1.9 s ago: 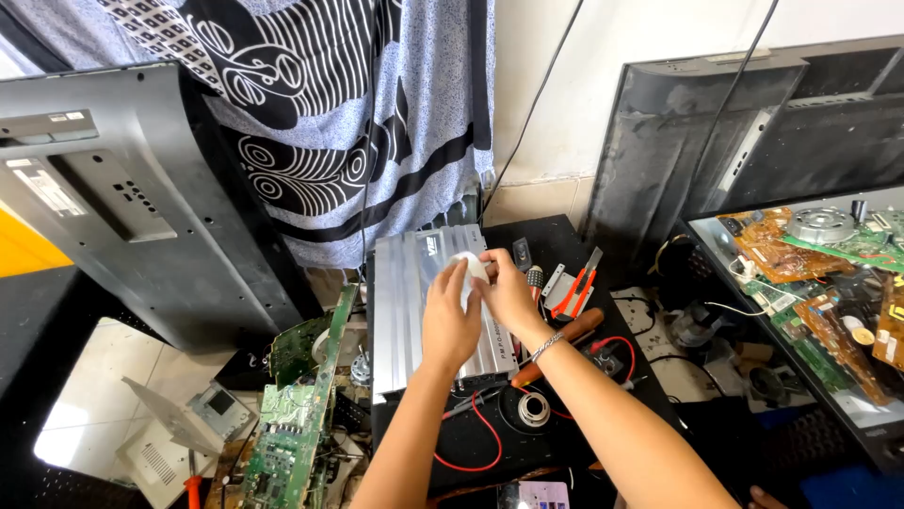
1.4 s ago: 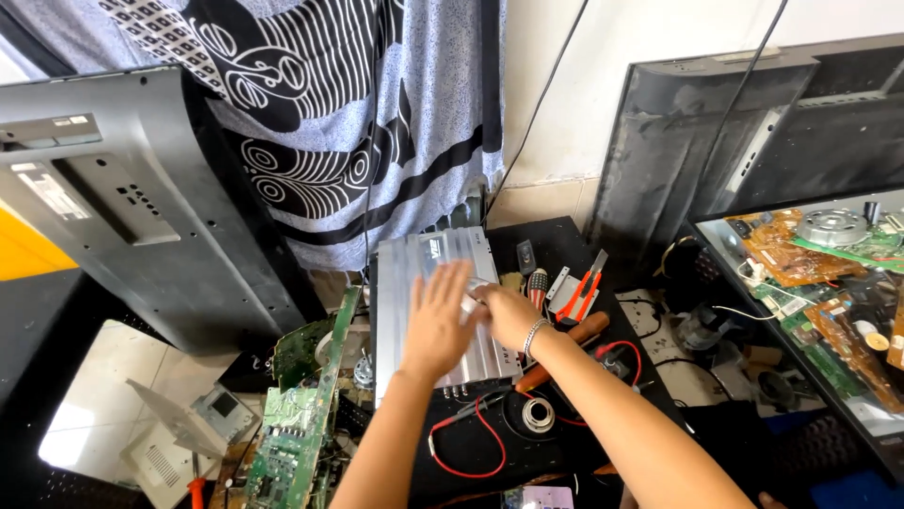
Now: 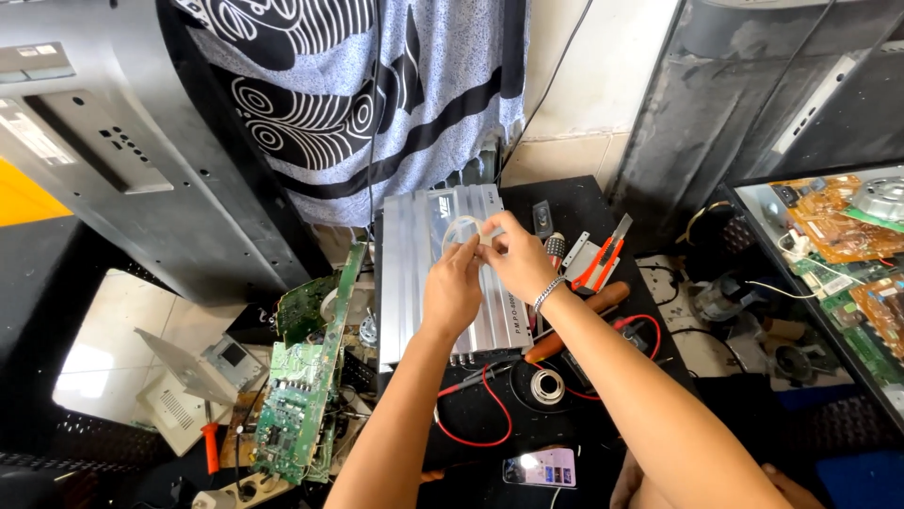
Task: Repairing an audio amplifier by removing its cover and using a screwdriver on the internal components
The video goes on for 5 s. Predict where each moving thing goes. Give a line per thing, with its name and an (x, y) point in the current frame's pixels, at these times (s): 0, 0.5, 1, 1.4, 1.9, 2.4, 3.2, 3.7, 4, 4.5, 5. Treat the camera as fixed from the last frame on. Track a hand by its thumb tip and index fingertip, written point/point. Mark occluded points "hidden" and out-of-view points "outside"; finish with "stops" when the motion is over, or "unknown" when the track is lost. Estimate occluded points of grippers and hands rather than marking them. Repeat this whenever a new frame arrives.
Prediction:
right hand: (477, 252)/(486, 235) (474, 250)/(480, 226) (469, 253)/(478, 225) (467, 251)/(486, 228) (468, 253)/(487, 243) (495, 233)/(491, 229) (496, 234)/(495, 232) (503, 235)/(506, 238) (503, 233)/(502, 233) (491, 230)/(490, 231) (485, 242)/(485, 244)

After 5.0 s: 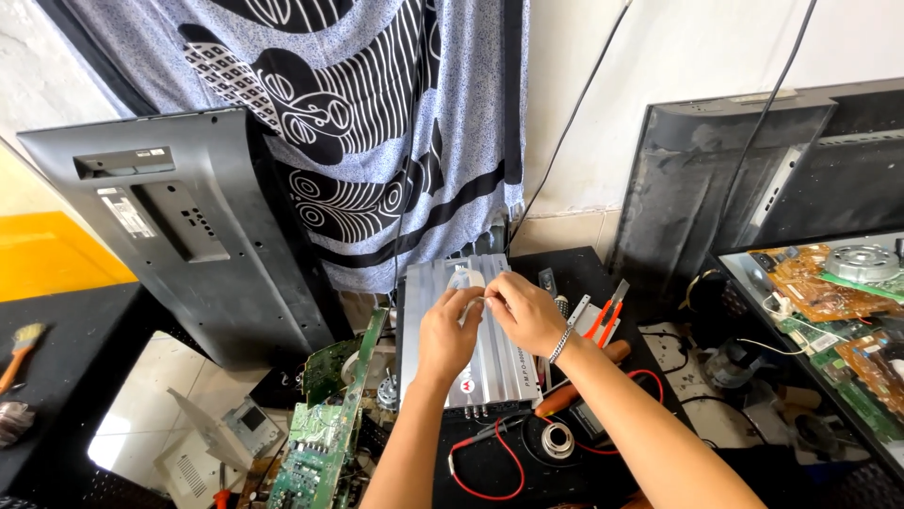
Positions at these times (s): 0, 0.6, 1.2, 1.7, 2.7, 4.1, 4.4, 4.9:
white tape roll: (472, 294) (467, 284) (476, 298) (490, 290) (486, 283) (504, 299) (510, 294) (519, 293)
left hand: (477, 306)/(484, 294) (470, 286)/(474, 288) (481, 296)/(485, 306) (491, 297)/(494, 309) (472, 310)/(472, 301) (470, 304)/(472, 291) (475, 301)/(480, 291) (487, 309)/(490, 300)
right hand: (491, 298)/(491, 299) (477, 308)/(475, 266) (487, 286)/(477, 273) (496, 286)/(497, 255) (496, 283)/(497, 279) (519, 285)/(520, 313) (530, 273)/(527, 305) (535, 271)/(527, 298)

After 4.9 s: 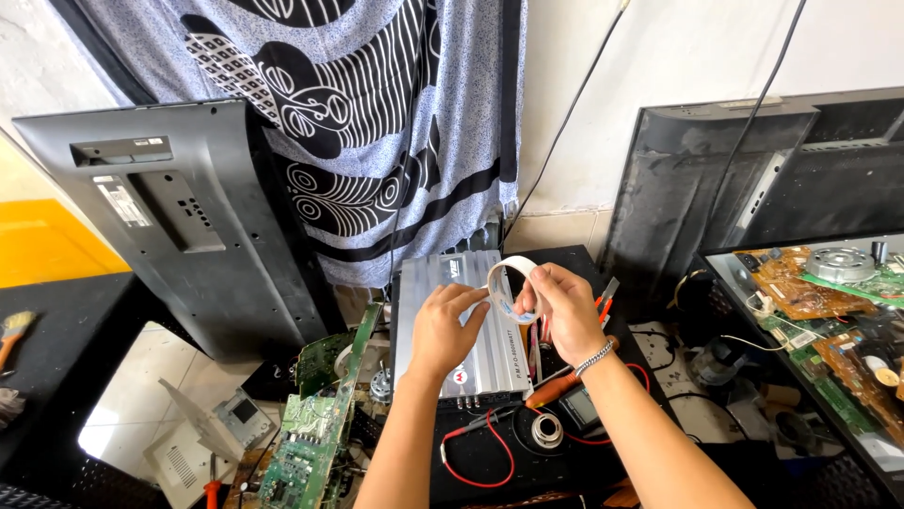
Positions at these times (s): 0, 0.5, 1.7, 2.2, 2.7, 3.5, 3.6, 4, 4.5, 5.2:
white tape roll: (517, 288) (525, 287) (491, 297) (480, 299) (471, 304) (515, 298) (519, 290) (504, 272) (509, 281) (513, 286)
left hand: (485, 304)/(488, 296) (488, 308)/(497, 302) (455, 279)/(463, 265) (448, 269)/(454, 264) (450, 275)/(454, 262) (510, 309)/(520, 311) (529, 327)/(532, 317) (505, 322)/(498, 295) (491, 322)/(487, 288) (486, 327)/(486, 298)
right hand: (533, 267)/(524, 293) (543, 260)/(531, 284) (511, 287)/(504, 321) (494, 306)/(490, 333) (481, 326)/(488, 347) (548, 261)/(494, 282) (547, 261)/(500, 275) (564, 257)/(500, 286) (537, 272)/(510, 315) (515, 288)/(517, 276)

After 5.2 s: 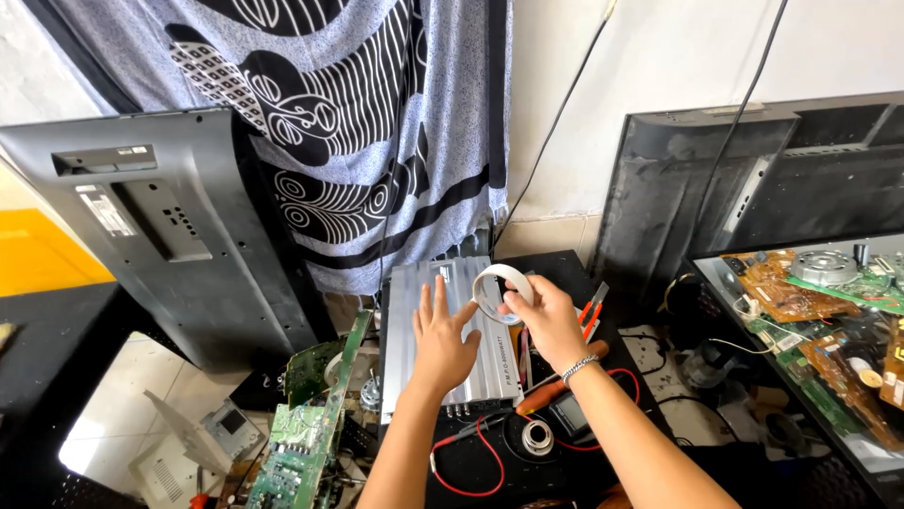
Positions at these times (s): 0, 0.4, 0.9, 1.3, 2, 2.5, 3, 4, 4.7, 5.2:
white tape roll: (503, 294) (541, 300) (507, 311) (493, 311) (503, 340) (531, 345) (556, 332) (543, 308) (571, 345) (571, 345)
left hand: (476, 336)/(477, 307) (491, 346)/(519, 342) (466, 321)/(484, 303) (476, 333)/(482, 292) (476, 320)/(485, 311) (496, 346)/(502, 334) (482, 369)/(471, 324) (471, 342)/(451, 316) (402, 341)/(385, 364) (403, 351)/(382, 374)
right hand: (505, 297)/(507, 284) (548, 273)/(551, 265) (515, 294)/(517, 290) (477, 329)/(485, 284) (505, 315)/(491, 304) (529, 323)/(512, 308) (577, 323)/(552, 300) (575, 284)/(564, 287) (514, 347)/(514, 344) (478, 349)/(508, 345)

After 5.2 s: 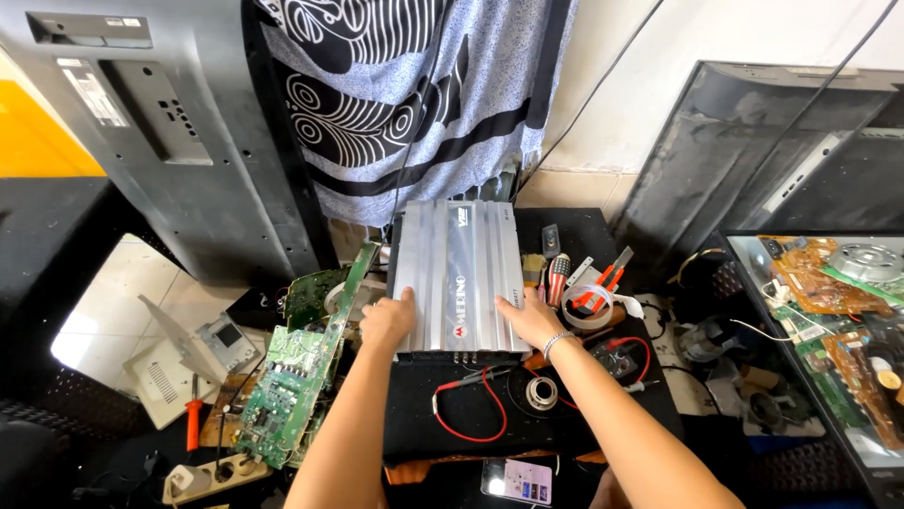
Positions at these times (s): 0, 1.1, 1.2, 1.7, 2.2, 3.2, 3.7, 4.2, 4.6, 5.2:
silver audio amplifier: (459, 279) (477, 247) (479, 240) (518, 226) (531, 268) (511, 283) (442, 278) (446, 284) (447, 282) (467, 336)
black vented cover panel: hidden (435, 339) (435, 339) (435, 339) (435, 339) (392, 252) (313, 250) (324, 256) (316, 242) (410, 201)
left hand: (407, 289)/(382, 309) (440, 251)/(403, 252) (441, 249)/(401, 245) (498, 300)/(486, 260) (409, 237)/(397, 240) (345, 259)/(335, 264) (269, 272)/(257, 276) (271, 277)/(263, 279) (263, 271)/(252, 272) (338, 252)/(337, 258)
right hand: (491, 297)/(520, 296) (516, 276)/(507, 290) (518, 273)/(508, 285) (581, 196)/(527, 202) (594, 227)/(582, 233) (590, 243)/(573, 251) (512, 247)/(495, 252) (500, 253)/(504, 261) (490, 260)/(496, 260) (520, 247)/(516, 246)

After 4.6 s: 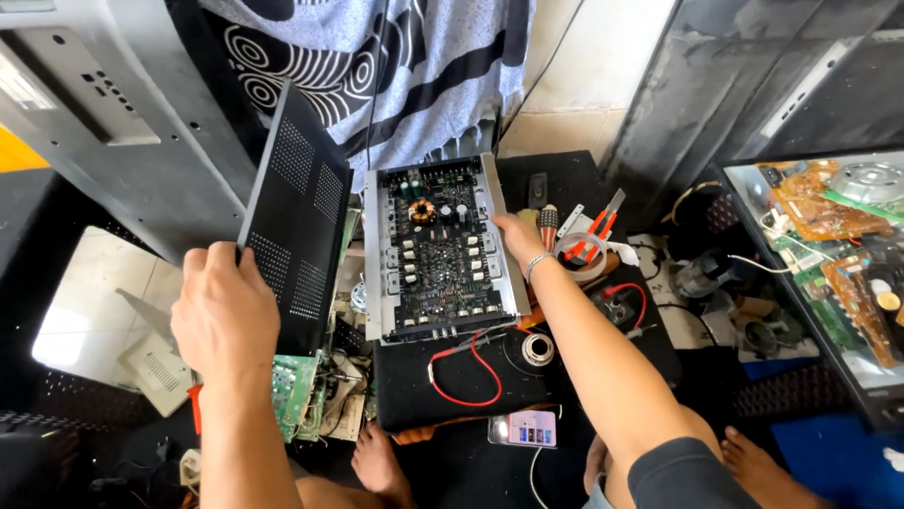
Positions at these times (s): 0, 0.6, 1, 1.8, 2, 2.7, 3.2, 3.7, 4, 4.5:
silver audio amplifier: (442, 250) (469, 313) (469, 313) (445, 238) (448, 223) (445, 210) (450, 229) (438, 255) (435, 256) (442, 250)
black vented cover panel: (297, 219) (392, 165) (492, 189) (696, 67) (670, 57) (601, 72) (586, 93) stops
red test lead: (466, 389) (466, 389) (466, 389) (466, 389) (466, 389) (466, 389) (466, 389) (464, 390) (479, 383) (485, 383)
solder wire spool: (537, 349) (537, 349) (537, 349) (537, 349) (537, 349) (537, 349) (537, 349) (537, 349) (537, 349) (565, 359)
left hand: (244, 256)/(233, 257) (322, 228)/(321, 234) (416, 237)/(421, 237) (395, 259)/(365, 248) (391, 254)/(360, 243) (392, 249)/(363, 244) (400, 284)/(376, 270) (388, 271)/(365, 273) (382, 262)/(358, 259) (384, 257)/(357, 254)
right hand: (486, 218)/(492, 218) (516, 203)/(511, 202) (545, 190)/(541, 193) (703, 127)/(696, 124) (684, 112)/(680, 109) (635, 101)/(644, 98) (659, 85)/(676, 95) (492, 392)/(452, 378) (507, 385)/(468, 351) (497, 366)/(473, 346)

